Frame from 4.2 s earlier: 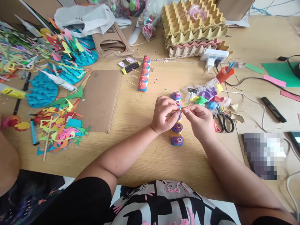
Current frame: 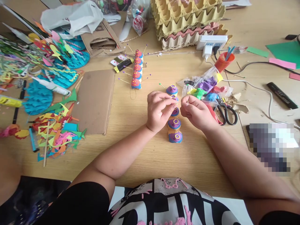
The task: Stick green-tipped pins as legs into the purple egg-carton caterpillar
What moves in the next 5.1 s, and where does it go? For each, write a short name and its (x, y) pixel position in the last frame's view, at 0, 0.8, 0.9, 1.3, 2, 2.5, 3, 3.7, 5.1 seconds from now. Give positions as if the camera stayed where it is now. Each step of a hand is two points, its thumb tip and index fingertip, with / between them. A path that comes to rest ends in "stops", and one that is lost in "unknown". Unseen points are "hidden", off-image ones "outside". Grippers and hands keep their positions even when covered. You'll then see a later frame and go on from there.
green-tipped toothpick pin: (179, 103) (180, 109) (180, 109) (181, 109) (180, 110) (177, 107) (178, 108) (178, 107) (164, 98)
left hand: (176, 103)/(176, 102) (182, 109)/(175, 106) (182, 109)/(176, 106) (179, 108)/(176, 106) (177, 104)/(173, 105) (172, 102)/(175, 100) (176, 103)/(175, 105) (175, 104)/(176, 104) (171, 99)/(169, 90)
right hand: (182, 102)/(184, 106) (171, 112)/(174, 111) (172, 113)/(174, 111) (175, 111)/(178, 110) (183, 109)/(180, 113) (180, 109)/(180, 113) (179, 111)/(181, 115) (179, 111)/(182, 116) (186, 95)/(186, 98)

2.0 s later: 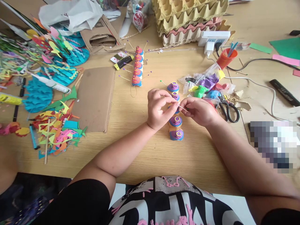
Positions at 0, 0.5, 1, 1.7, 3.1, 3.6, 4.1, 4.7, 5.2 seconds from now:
green-tipped toothpick pin: (182, 108) (179, 104) (179, 105) (180, 104) (165, 95) hidden hidden hidden hidden
left hand: (179, 101)/(175, 103) (174, 99)/(176, 97) (178, 100)/(176, 102) (176, 100)/(178, 101) (172, 97)/(170, 87) (175, 97)/(178, 88) (171, 99)/(177, 90) (172, 100)/(177, 95) (172, 100)/(176, 95)
right hand: (185, 106)/(181, 110) (181, 106)/(182, 111) (180, 108)/(182, 112) (181, 109)/(184, 113) (188, 92)/(187, 95) (188, 92)/(187, 95) (187, 91)/(187, 96) (186, 94)/(185, 97) (184, 94)/(184, 98)

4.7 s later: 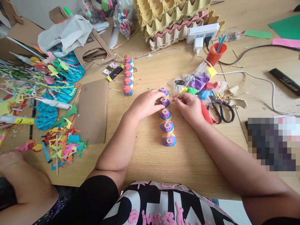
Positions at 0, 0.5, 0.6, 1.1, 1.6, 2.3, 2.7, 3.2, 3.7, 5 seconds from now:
left hand: (162, 105)/(166, 99) (162, 105)/(166, 100) (162, 105)/(166, 100) (162, 106)/(166, 100) (162, 105)/(166, 100) (162, 105)/(167, 100) (163, 105)/(167, 100) (162, 105)/(166, 100) (162, 105)/(166, 100) (152, 97)/(156, 88)

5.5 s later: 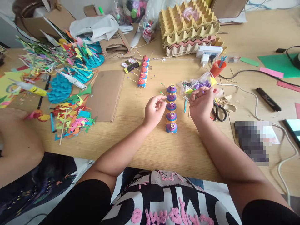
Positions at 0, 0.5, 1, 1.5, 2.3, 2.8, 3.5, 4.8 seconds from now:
green-tipped toothpick pin: (189, 111) (189, 111) (189, 111) (190, 109) (176, 108) (172, 109) stops
left hand: (164, 102)/(166, 98) (175, 113)/(175, 107) (169, 109)/(171, 106) (166, 104)/(164, 105) (169, 105)/(168, 105) stops
right hand: (214, 82)/(202, 90) (203, 86)/(177, 92) (210, 88)/(196, 90) (191, 110)/(193, 112) (177, 111)/(177, 111) (174, 111)/(171, 111) stops

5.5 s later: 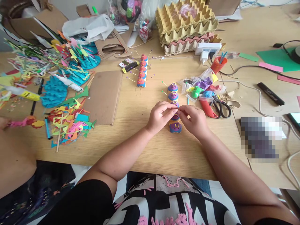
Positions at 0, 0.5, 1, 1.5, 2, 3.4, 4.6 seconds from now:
left hand: (177, 109)/(177, 109) (175, 106)/(173, 109) (170, 101)/(172, 104) (172, 102)/(172, 104) (177, 109)/(176, 109) stops

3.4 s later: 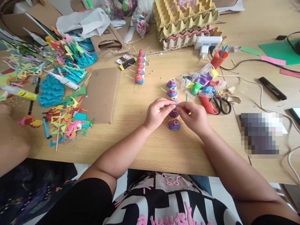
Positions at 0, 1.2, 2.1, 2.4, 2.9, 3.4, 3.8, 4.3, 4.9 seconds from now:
left hand: (176, 105)/(176, 104) (175, 104)/(175, 103) (174, 102)/(172, 104) (172, 100)/(173, 101) (172, 100)/(172, 103) (173, 100)/(171, 104) (174, 101)/(172, 102) (173, 100)/(172, 102) (169, 98)/(169, 102)

